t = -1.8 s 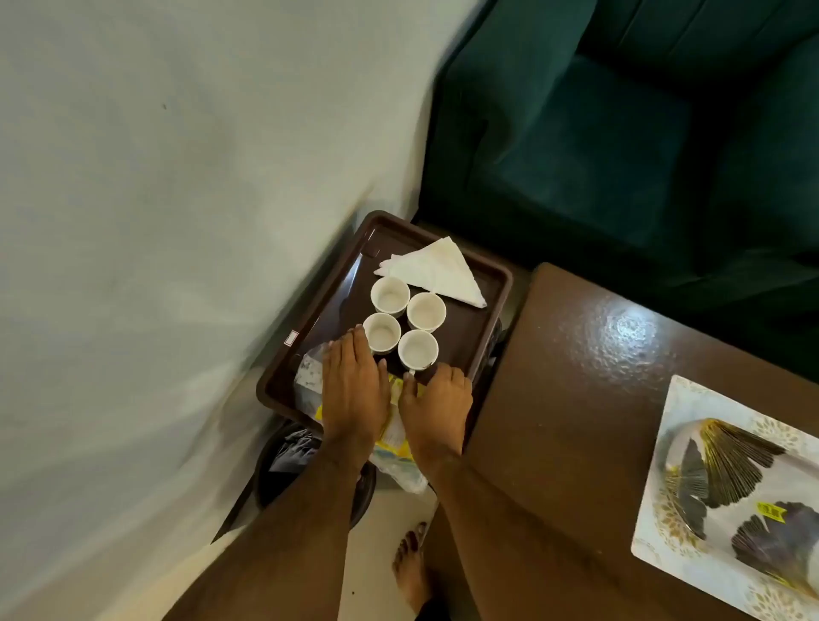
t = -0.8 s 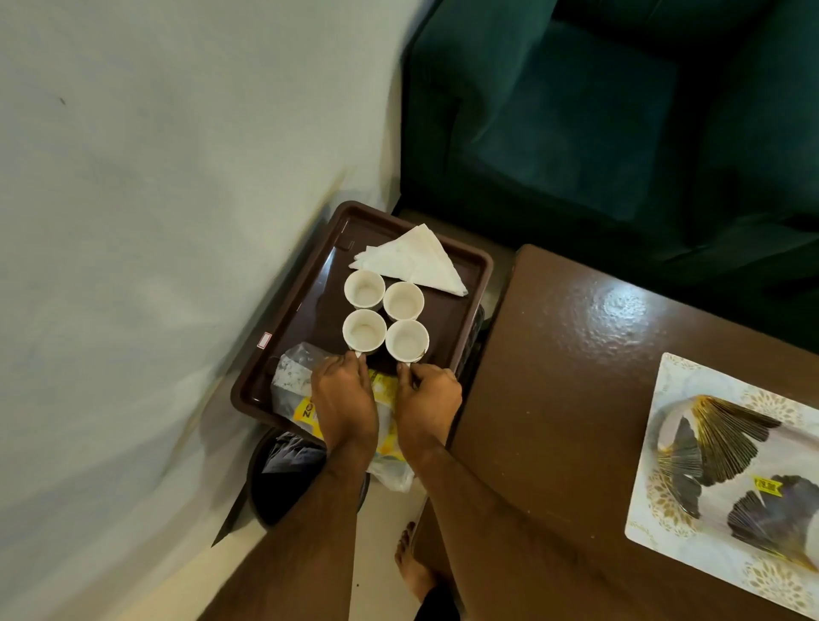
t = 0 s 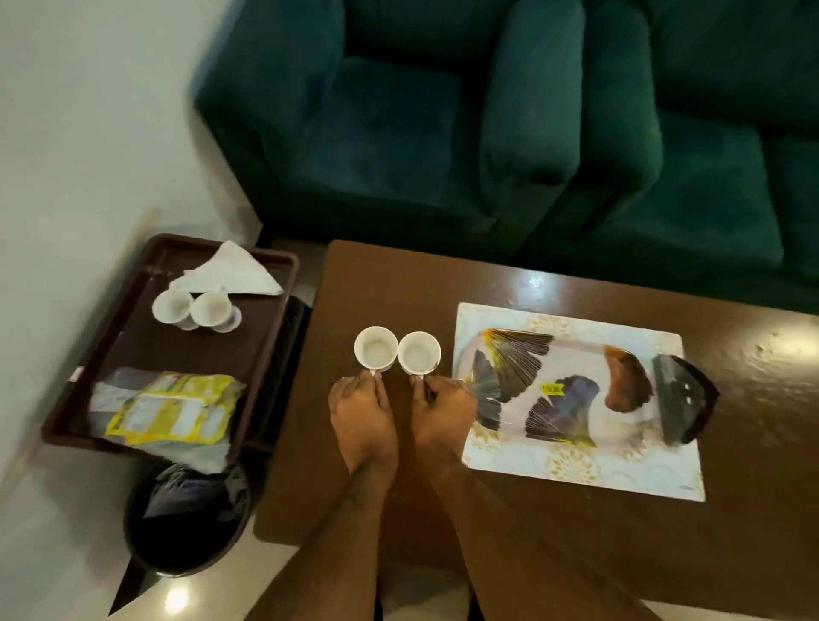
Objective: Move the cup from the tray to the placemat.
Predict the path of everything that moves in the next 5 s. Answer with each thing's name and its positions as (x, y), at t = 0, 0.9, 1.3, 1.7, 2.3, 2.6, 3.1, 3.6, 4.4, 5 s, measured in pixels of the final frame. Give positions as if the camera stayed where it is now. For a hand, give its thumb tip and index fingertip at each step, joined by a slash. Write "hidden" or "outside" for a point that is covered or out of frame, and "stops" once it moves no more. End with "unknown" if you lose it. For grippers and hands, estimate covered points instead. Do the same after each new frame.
white cup: (376, 348) (540, 405) stops
white cup: (418, 353) (589, 412) stops
left hand: (376, 384)/(377, 401) (546, 433)/(540, 443) (547, 433)/(542, 442) (549, 433)/(544, 441) (527, 426)/(505, 415) (437, 381)/(411, 362) (216, 328)/(190, 314) (171, 330)/(143, 293) (133, 327)/(149, 304) (159, 329)/(162, 338)
right hand: (419, 376)/(416, 387) (590, 431)/(584, 444) (589, 432)/(582, 441) (586, 431)/(581, 435) (574, 429)/(597, 416) (472, 385)/(494, 362) (276, 329)/(294, 303) (221, 329)/(220, 290) (236, 307)/(231, 309) (217, 315)/(225, 333)

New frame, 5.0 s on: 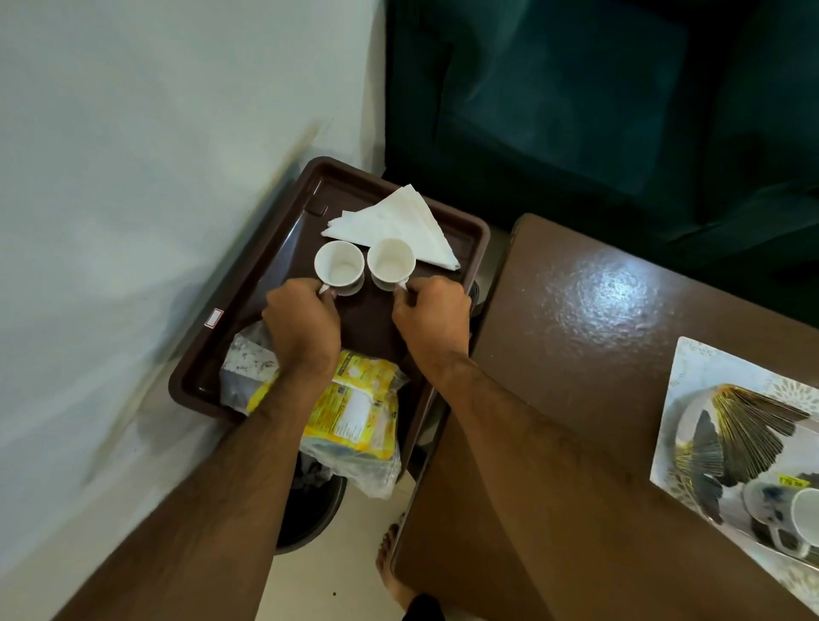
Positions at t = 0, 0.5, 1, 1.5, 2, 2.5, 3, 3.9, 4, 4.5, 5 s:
white cup: (339, 265) (383, 265) (640, 327) outside (816, 446) (804, 439) (790, 436) (797, 441) stops
white cup: (390, 262) (447, 261) (715, 336) outside outside outside outside outside outside outside outside
left hand: (325, 286)/(322, 296) (387, 293)/(389, 323) (647, 364)/(640, 385) outside outside/(814, 464) outside outside outside outside outside (791, 401)/(777, 349)
right hand: (402, 285)/(409, 312) (456, 294)/(451, 315) (721, 376)/(707, 384) outside outside outside outside outside outside outside outside

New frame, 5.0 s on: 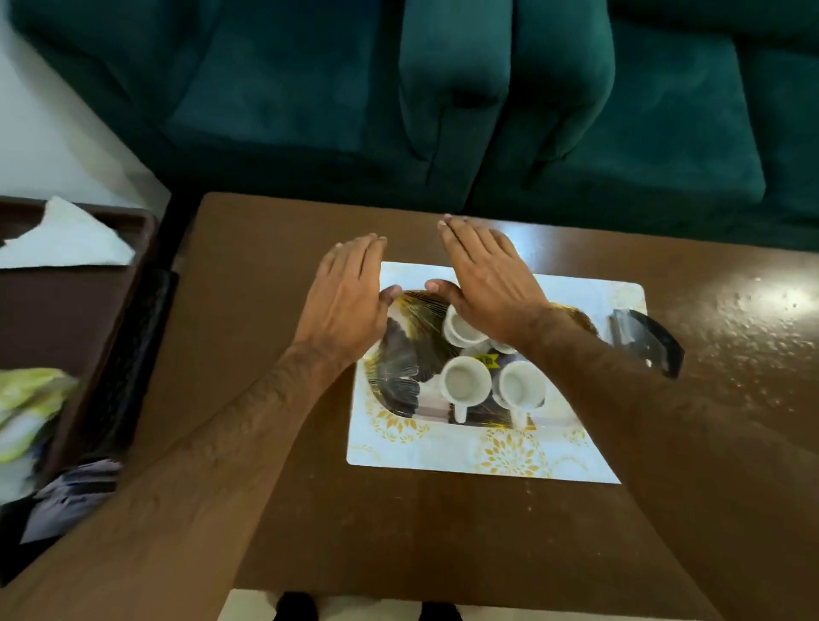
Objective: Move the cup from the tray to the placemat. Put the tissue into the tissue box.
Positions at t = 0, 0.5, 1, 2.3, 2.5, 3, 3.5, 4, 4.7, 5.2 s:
folded white tissue: (67, 239) (67, 239) (67, 239) (69, 250) (62, 233) (206, 240) (487, 256) (689, 312) (697, 333) (691, 339)
left hand: (396, 286)/(377, 244) (81, 276)/(41, 222) (14, 257)/outside (17, 247)/(11, 226) (16, 226)/(13, 206) (181, 219)/(188, 215) (457, 243)/(479, 233) (633, 290)/(691, 287) (647, 307)/(673, 318) (660, 308)/(684, 313)
right hand: (427, 278)/(449, 225) (129, 273)/(153, 212) (51, 245)/(77, 212) (51, 264)/(55, 240) (55, 248)/(51, 216) (199, 268)/(176, 223) (492, 302)/(496, 253) (693, 362)/(716, 316) (700, 373)/(702, 335) (688, 380)/(696, 342)

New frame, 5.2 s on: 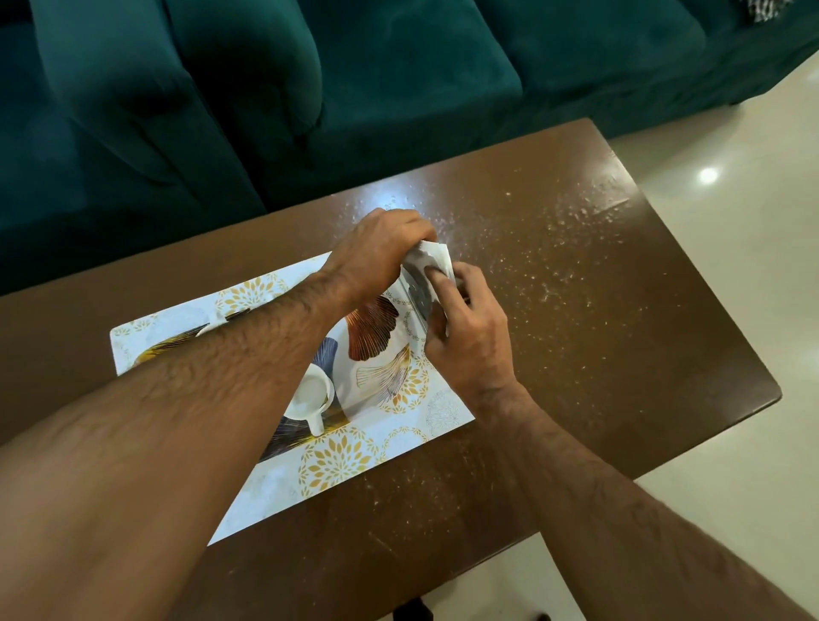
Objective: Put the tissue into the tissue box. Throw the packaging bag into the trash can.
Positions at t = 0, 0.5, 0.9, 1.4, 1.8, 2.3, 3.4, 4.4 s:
folded white tissue: (431, 265) (430, 271) (422, 271) (419, 275) (420, 290) (420, 290) hidden hidden
left hand: (401, 246)/(425, 240) (390, 254)/(420, 243) (390, 271)/(422, 257) (401, 273)/(423, 262) (393, 283)/(407, 250) (178, 321)/(153, 254) outside outside
right hand: (445, 307)/(435, 266) (446, 308)/(436, 272) (446, 298)/(435, 265) (431, 288)/(433, 264) (427, 288)/(443, 251) (219, 317)/(240, 260) outside outside

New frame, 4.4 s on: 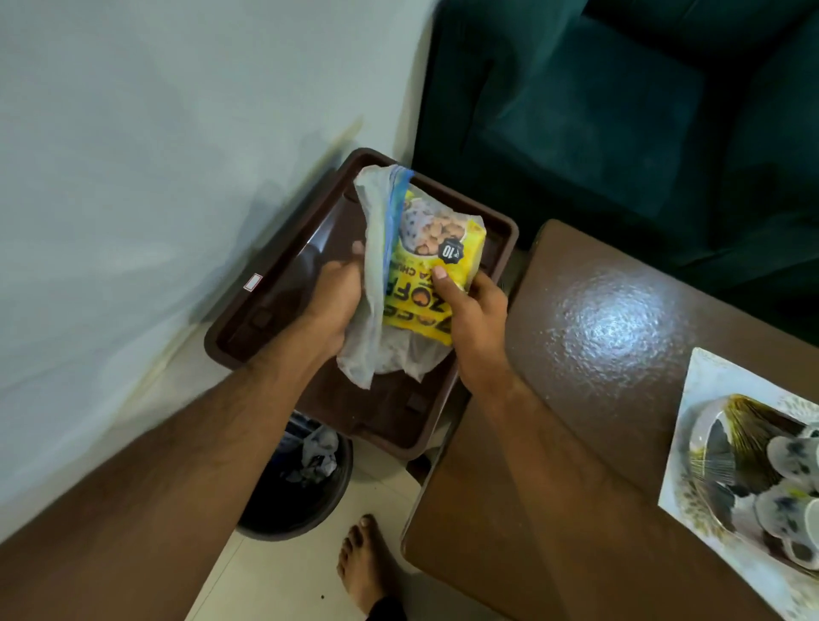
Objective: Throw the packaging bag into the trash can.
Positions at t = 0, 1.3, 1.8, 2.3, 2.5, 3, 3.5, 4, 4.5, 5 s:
clear plastic zip bag: (407, 275) (437, 263) (423, 247) (415, 220) (409, 213) (395, 197) (394, 246) (390, 263) (424, 259) (389, 259)
yellow soya chunks packet: (433, 269) (439, 250) (421, 269) (430, 266) (412, 269) (379, 282) (340, 348) stops
left hand: (365, 247)/(386, 277) (417, 236)/(429, 232) (369, 165)/(380, 158) (369, 288)/(346, 241) (322, 240)/(335, 230) (300, 162)/(318, 197) (270, 189)/(251, 191) (360, 215)/(325, 187) (402, 268)/(384, 271) (394, 249)/(392, 232)
right hand: (435, 271)/(436, 270) (495, 231)/(487, 223) (475, 212)/(491, 213) (476, 159)/(488, 171) (480, 147)/(489, 164) (450, 231)/(472, 202) (473, 209)/(555, 149) (434, 274)/(452, 232) (457, 235)/(459, 243) (394, 248)/(394, 247)

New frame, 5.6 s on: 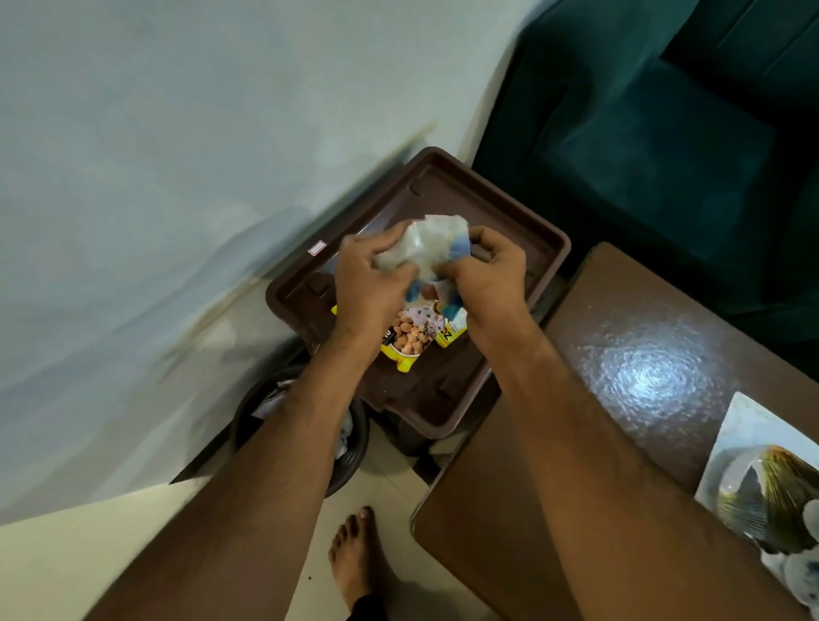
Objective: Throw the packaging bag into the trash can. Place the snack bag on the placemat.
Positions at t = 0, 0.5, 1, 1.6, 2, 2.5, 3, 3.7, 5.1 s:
clear plastic zip bag: (429, 253) (349, 281) (272, 353) (321, 432) (329, 439) stops
yellow soya chunks packet: (407, 333) (407, 333) (407, 333) (407, 333) (407, 333) (407, 333) (407, 333) (393, 297) (377, 310)
yellow soya chunks packet: (452, 328) (452, 328) (452, 328) (452, 328) (452, 328) (452, 328) (452, 328) (452, 328) (449, 282)
left hand: (405, 268)/(408, 224) (309, 290)/(318, 291) (242, 375)/(217, 374) (283, 427)/(286, 431) (288, 431)/(294, 427) (279, 396)/(274, 374) (328, 333)/(325, 303) (376, 301)/(376, 297) (376, 283)/(346, 280)
right hand: (437, 276)/(443, 243) (339, 290)/(365, 270) (247, 394)/(247, 363) (309, 424)/(306, 416) (320, 433)/(318, 429) (284, 409)/(278, 385) (392, 330)/(385, 301) (396, 298)/(417, 287) (439, 294)/(490, 277)

